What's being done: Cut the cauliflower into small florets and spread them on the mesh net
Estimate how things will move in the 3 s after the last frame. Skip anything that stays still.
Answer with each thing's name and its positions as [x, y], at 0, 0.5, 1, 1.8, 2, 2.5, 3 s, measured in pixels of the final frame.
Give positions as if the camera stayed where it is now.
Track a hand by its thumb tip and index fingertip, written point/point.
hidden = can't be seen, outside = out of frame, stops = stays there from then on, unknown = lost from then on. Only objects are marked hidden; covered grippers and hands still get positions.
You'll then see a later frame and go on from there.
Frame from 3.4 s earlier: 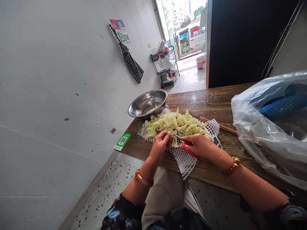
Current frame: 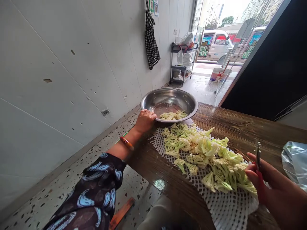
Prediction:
stainless steel bowl: [169, 105] [135, 110] [125, 158] [128, 143] stops
red-handled scissors: [259, 169] [258, 196] outside [188, 193] [190, 191] [189, 193] [188, 193]
left hand: [157, 119]/[156, 121] [119, 144]/[120, 148] [93, 217]/[96, 221] [122, 186]/[121, 177] [123, 171]/[130, 159] [145, 143]/[157, 144] unknown

